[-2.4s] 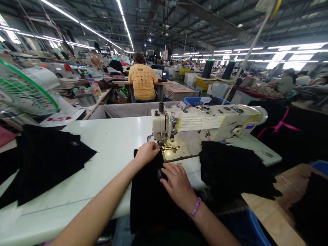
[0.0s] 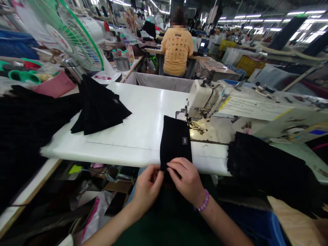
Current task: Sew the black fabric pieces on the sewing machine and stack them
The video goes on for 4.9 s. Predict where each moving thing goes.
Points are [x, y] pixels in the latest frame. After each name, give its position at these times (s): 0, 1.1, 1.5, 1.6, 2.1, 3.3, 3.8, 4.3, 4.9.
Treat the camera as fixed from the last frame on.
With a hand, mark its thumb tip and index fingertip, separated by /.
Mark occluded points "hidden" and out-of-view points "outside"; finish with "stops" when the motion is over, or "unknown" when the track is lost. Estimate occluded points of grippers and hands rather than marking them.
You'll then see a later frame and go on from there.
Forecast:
black fabric piece with label: [175, 140] [175, 141] [176, 146] [176, 146] [177, 146] [178, 134] [177, 123] [177, 115] [175, 106]
left hand: [162, 172]/[163, 173] [163, 171]/[164, 178] [159, 170]/[160, 180] [160, 171]/[160, 181] [154, 165]/[154, 175] [189, 152]/[193, 144] [188, 140]/[191, 132] [188, 137]/[188, 137] [186, 124]/[185, 127]
right hand: [171, 168]/[165, 165] [167, 171]/[161, 167] [193, 165]/[190, 156] [192, 166]/[192, 166] [195, 162]/[193, 171] [195, 167]/[189, 166] [191, 152]/[187, 151] [189, 138]/[186, 137] [187, 131]/[185, 131]

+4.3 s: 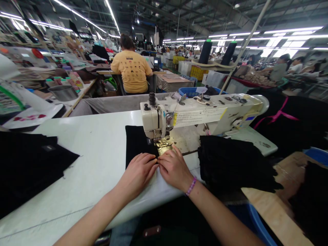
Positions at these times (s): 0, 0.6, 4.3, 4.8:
black fabric piece with label: [138, 143] [135, 133] hidden hidden
left hand: [157, 165]/[158, 162] [153, 149]/[154, 151] unknown
right hand: [159, 165]/[156, 165] [156, 156]/[154, 157] [191, 188]/[186, 188] [212, 157]/[207, 154]

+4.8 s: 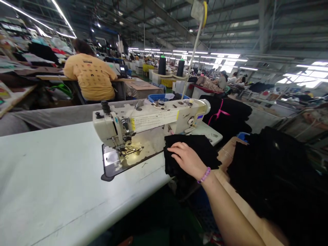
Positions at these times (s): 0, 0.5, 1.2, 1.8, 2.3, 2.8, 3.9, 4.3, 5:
black fabric piece with label: [191, 152] [185, 132] [92, 202] [98, 190] [102, 182] [124, 183] [110, 221] [115, 222] [62, 236]
right hand: [173, 154]/[168, 153] [186, 143]/[181, 145] [128, 176]/[114, 172] [140, 167]/[129, 161] [150, 158]/[146, 153] [156, 155]/[159, 149] [156, 189]/[151, 172] [151, 184]/[146, 185] [122, 186]/[123, 156]

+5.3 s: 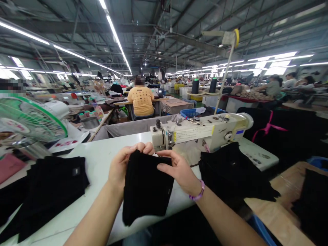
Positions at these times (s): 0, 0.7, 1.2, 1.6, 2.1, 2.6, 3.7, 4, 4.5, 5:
black fabric piece with label: [148, 186] [166, 188] [160, 194] [170, 197] [172, 203] [172, 204] [164, 181] [171, 201] [146, 204] [157, 204]
left hand: [140, 146]/[136, 155] [153, 168]/[154, 162] [152, 164]/[158, 167] [164, 175]/[171, 171] [161, 177]/[166, 167] [168, 176]/[173, 174] [134, 166]/[127, 149] [165, 169]/[173, 168] [156, 156]/[156, 161] [160, 164]/[160, 167]
right hand: [157, 166]/[157, 154] [183, 159]/[186, 157] [186, 190]/[190, 191] [175, 174]/[177, 166] [175, 174]/[180, 173] [174, 176]/[174, 178] [184, 163]/[181, 164] [172, 169]/[169, 171] [162, 201]/[160, 219] [165, 191]/[163, 181]

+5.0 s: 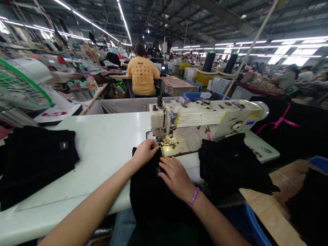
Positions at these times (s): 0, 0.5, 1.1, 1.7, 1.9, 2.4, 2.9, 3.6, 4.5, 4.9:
black fabric piece with label: [150, 186] [152, 182] [151, 180] [151, 179] [153, 171] [148, 169] [144, 167] [142, 169] [146, 171] [151, 172]
left hand: [156, 148]/[156, 150] [155, 143]/[155, 146] [156, 143]/[155, 146] [155, 142]/[155, 142] [148, 154]/[150, 148] [139, 213]/[135, 209] [132, 205]/[132, 209] [127, 210]/[127, 211] [128, 205]/[127, 218] [137, 209]/[133, 219]
right hand: [159, 175]/[158, 165] [161, 167]/[158, 160] [161, 167]/[158, 159] [162, 164]/[159, 158] [170, 163]/[164, 161] [146, 204]/[143, 203] [142, 199]/[137, 201] [137, 205]/[129, 204] [168, 185]/[162, 173] [170, 186]/[169, 195]

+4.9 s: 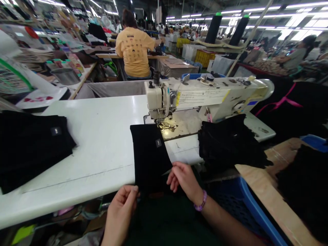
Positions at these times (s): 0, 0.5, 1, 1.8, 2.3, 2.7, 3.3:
black fabric piece with label: [150, 154] [149, 153] [149, 150] [146, 141] [143, 127] [141, 122] [137, 113]
left hand: [138, 187]/[136, 195] [135, 185]/[130, 194] [165, 171]/[167, 169] [161, 152]/[162, 140] [160, 142]/[160, 134] [158, 141]/[158, 140] [155, 129]/[155, 130]
right hand: [169, 165]/[169, 173] [169, 163]/[171, 172] [173, 162]/[170, 167] [168, 166]/[163, 166] [163, 149]/[159, 150] [160, 139]/[157, 140] [159, 136]/[158, 136]

